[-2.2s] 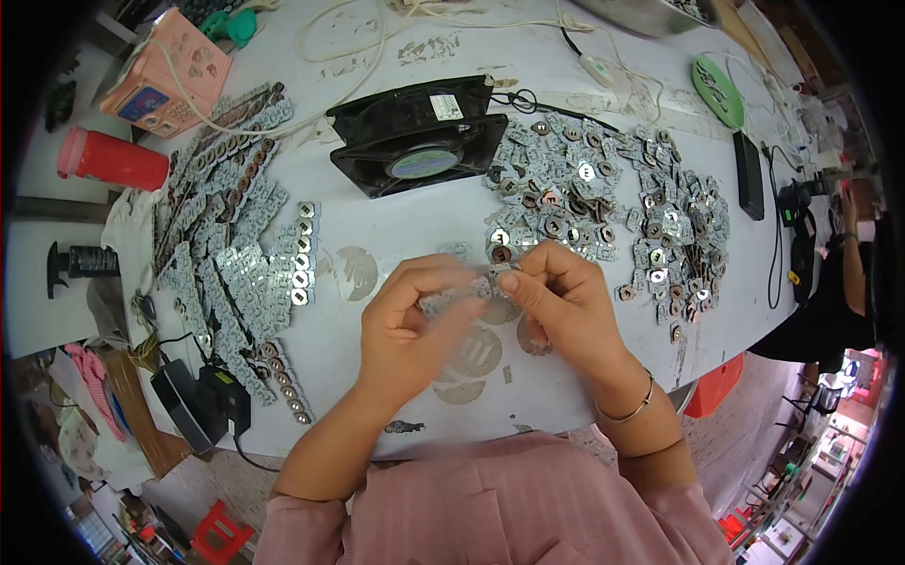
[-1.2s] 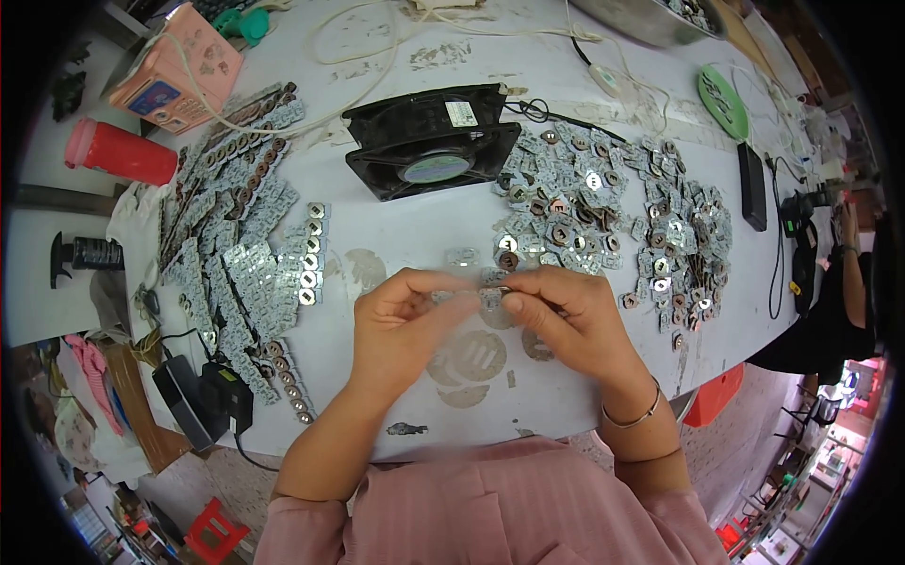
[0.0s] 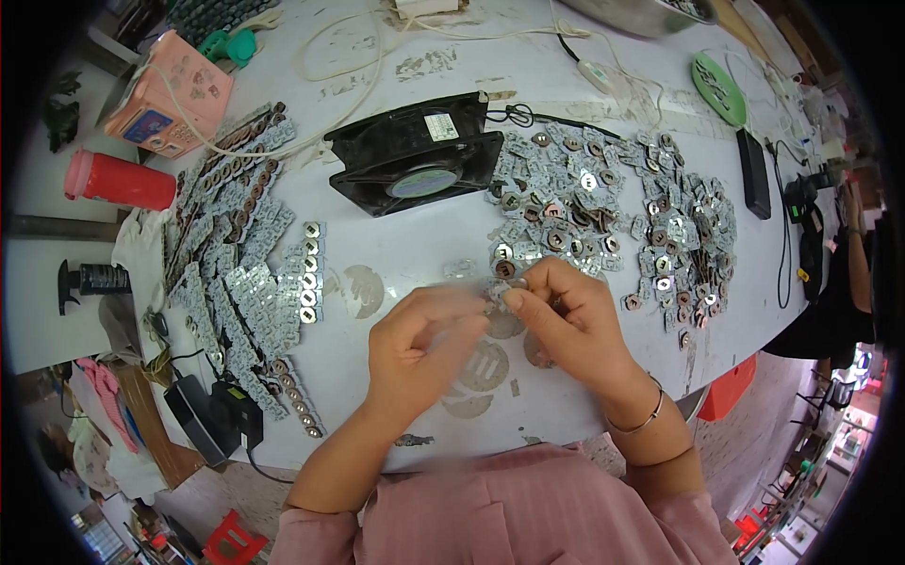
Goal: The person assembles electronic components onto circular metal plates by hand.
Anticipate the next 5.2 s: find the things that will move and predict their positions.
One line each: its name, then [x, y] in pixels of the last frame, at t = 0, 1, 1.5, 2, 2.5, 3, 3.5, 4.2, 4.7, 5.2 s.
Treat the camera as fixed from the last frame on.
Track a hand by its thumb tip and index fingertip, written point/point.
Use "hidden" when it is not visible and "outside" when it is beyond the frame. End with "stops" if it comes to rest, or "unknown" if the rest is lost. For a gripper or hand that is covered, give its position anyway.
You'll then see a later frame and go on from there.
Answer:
circuit board strip with round metal discs: [484, 298] [488, 307] [486, 304] [486, 320] [489, 330] [491, 310] hidden hidden hidden hidden
circuit board strip with round metal discs: [311, 273] [311, 273] [311, 273] [311, 273] [311, 273] [311, 273] [313, 262] [386, 329] [388, 332] [358, 318]
left hand: [475, 330]/[475, 307] [465, 325]/[466, 303] [473, 326]/[478, 311] [473, 330]/[483, 305] [467, 338]/[482, 315] [485, 341]/[473, 320] [320, 283]/[303, 249] [369, 341]/[356, 287] [390, 366]/[379, 321] [390, 332]/[363, 274]
right hand: [516, 301]/[523, 308] [504, 310]/[504, 319] [512, 308]/[513, 314] [504, 324]/[509, 332] [501, 324]/[517, 349] [505, 305]/[509, 326] [499, 305]/[487, 300] [502, 286]/[500, 272] [480, 315]/[474, 302] [472, 332]/[461, 314]

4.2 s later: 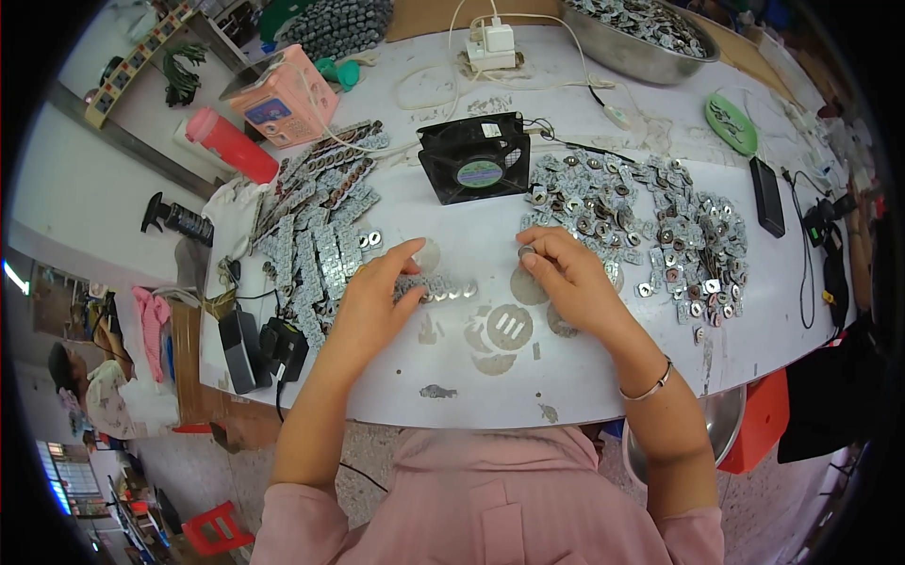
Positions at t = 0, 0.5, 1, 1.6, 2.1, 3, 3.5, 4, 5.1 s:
circuit board strip with round metal discs: [436, 291] [437, 292] [417, 267] [483, 270] [495, 282] [474, 304] [483, 290] [507, 270] [485, 288]
left hand: [420, 298]/[419, 248] [433, 319]/[432, 278] [439, 283]/[427, 231] [467, 280]/[468, 261] [488, 291]/[490, 271] [457, 298]/[459, 291] [481, 295]/[483, 274] [504, 272]/[506, 256] [498, 279]/[499, 266]
right hand: [531, 260]/[531, 253] [511, 280]/[509, 274] [503, 290]/[497, 281] [533, 255]/[521, 261] [536, 267]/[530, 273] [501, 297]/[499, 298] [513, 278]/[512, 278] [542, 254]/[537, 264] [781, 220]/[769, 213]

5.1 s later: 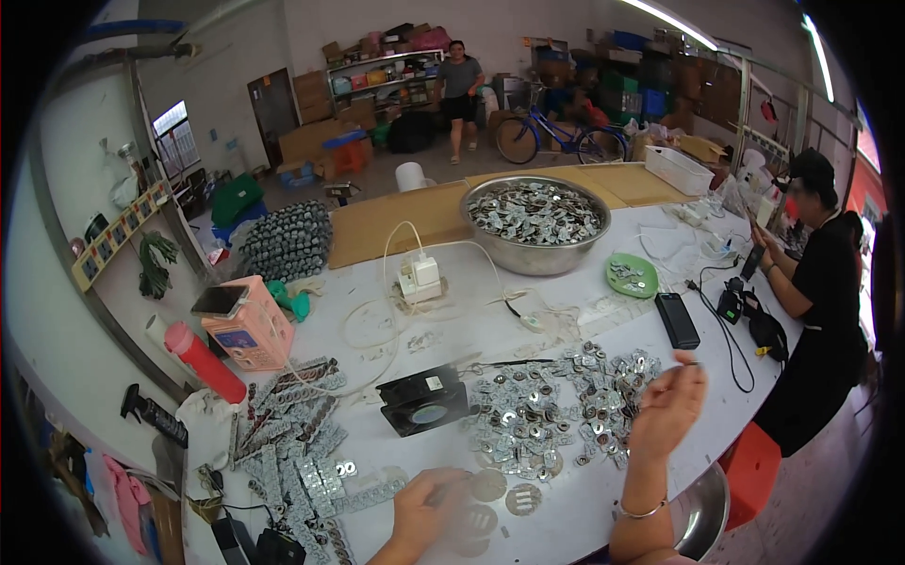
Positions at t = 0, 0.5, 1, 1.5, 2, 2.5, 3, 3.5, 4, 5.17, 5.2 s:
circuit board strip with round metal discs: [450, 494] [454, 487] [453, 493] [454, 489] [459, 481] [455, 483] [467, 482] [470, 477] [469, 477] [461, 487] [462, 487]
right hand: [673, 364]/[663, 362] [491, 472]/[488, 465] [483, 496]/[478, 493] [473, 482]/[473, 490] [483, 472]/[485, 482] [476, 475]/[484, 484] [486, 471]/[491, 480] [482, 476]/[485, 479] [483, 474]/[484, 482] [489, 481]/[488, 478] [489, 483]/[487, 481]

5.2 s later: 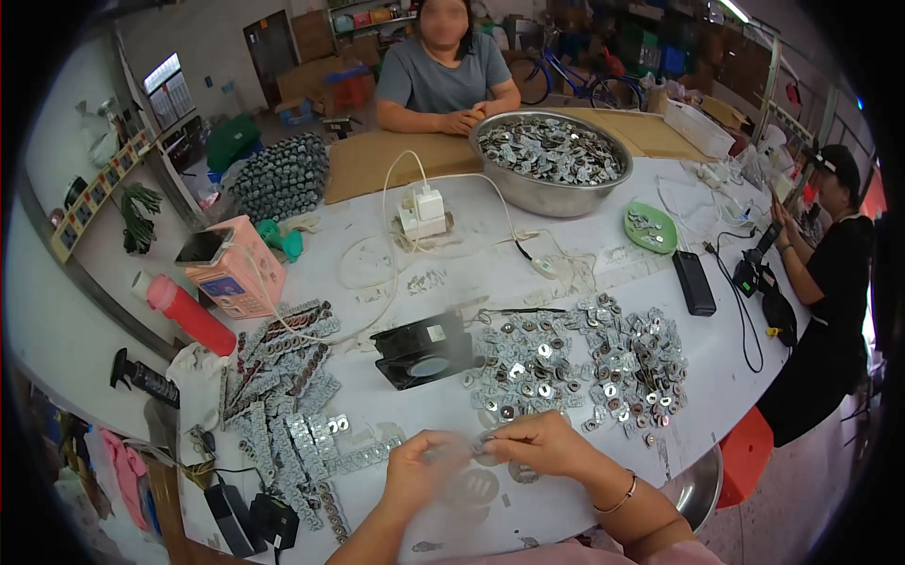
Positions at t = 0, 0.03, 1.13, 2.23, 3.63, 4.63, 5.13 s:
circuit board strip with round metal discs: [464, 449] [465, 449] [476, 442] [474, 460] [481, 438] [472, 461] [473, 458]
right hand: [495, 445]/[494, 441] [494, 448]/[492, 445] [490, 434]/[497, 448] [484, 465]/[483, 466] [496, 434]/[506, 444] [489, 459]/[493, 468] [480, 459]/[483, 469]

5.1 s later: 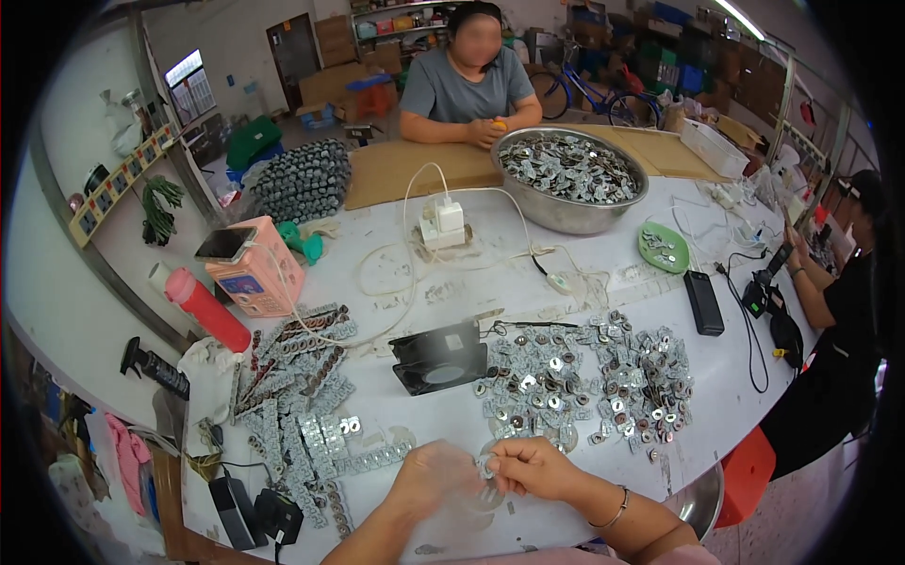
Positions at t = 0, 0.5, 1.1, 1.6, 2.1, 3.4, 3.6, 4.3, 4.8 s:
circuit board strip with round metal discs: [482, 465] [488, 456] [492, 450] [488, 462] [485, 454] [498, 444] hidden hidden hidden
circuit board strip with round metal discs: [375, 458] [375, 458] [375, 458] [375, 458] [375, 458] [375, 458] [375, 458] [420, 430] [462, 446]
left hand: [468, 469]/[465, 463] [474, 462]/[471, 449] [481, 462]/[480, 451] [474, 470]/[471, 454] [473, 462]/[479, 443] [489, 460]/[484, 446] [457, 459]/[451, 438] [432, 432]/[416, 415] [465, 465]/[465, 442]
right hand: [489, 466]/[491, 477] [499, 451]/[504, 461] [502, 447]/[511, 456] [499, 467]/[496, 466] [502, 453]/[498, 462] [506, 442]/[506, 455] [527, 425]/[534, 430] [484, 474]/[477, 478] [505, 445]/[501, 451]

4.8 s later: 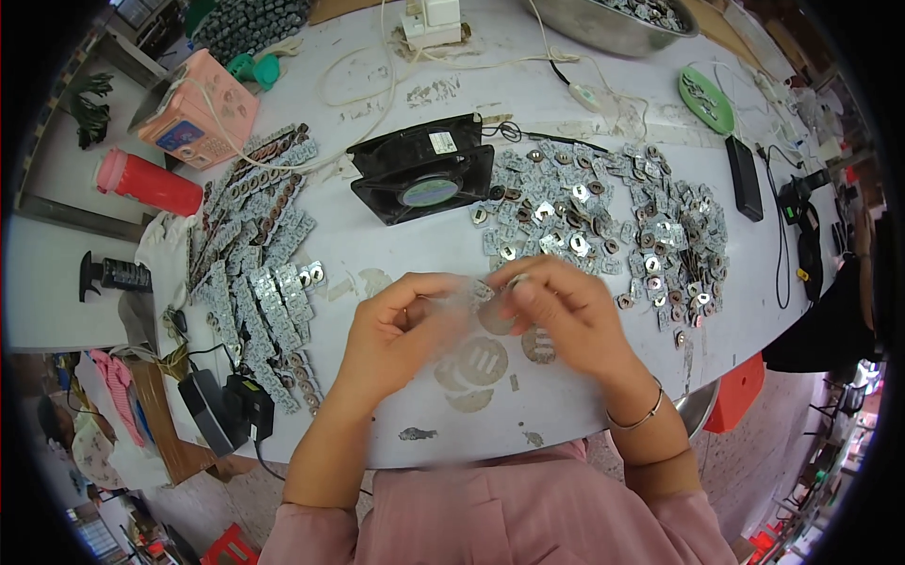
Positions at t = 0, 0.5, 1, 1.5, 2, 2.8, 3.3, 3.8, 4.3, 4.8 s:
circuit board strip with round metal discs: [452, 298] [450, 322] [455, 334] [466, 314] [471, 311] [460, 313] [459, 320] [465, 311] [462, 307] [455, 303]
left hand: [457, 324]/[456, 292] [454, 331]/[454, 311] [460, 346]/[460, 329] [470, 327]/[474, 307] [474, 319]/[481, 304] [466, 320]/[469, 298] [467, 330]/[465, 316] [467, 316]/[466, 299] [480, 308]/[483, 285] [465, 306]/[465, 285]
right hand: [512, 301]/[505, 308] [512, 318]/[515, 331] [502, 336]/[502, 346] [507, 306]/[507, 318] [511, 299]/[514, 312] [521, 299]/[516, 297] [505, 319]/[507, 321] [505, 300]/[511, 310] [531, 280]/[539, 286] [518, 302]/[510, 303]

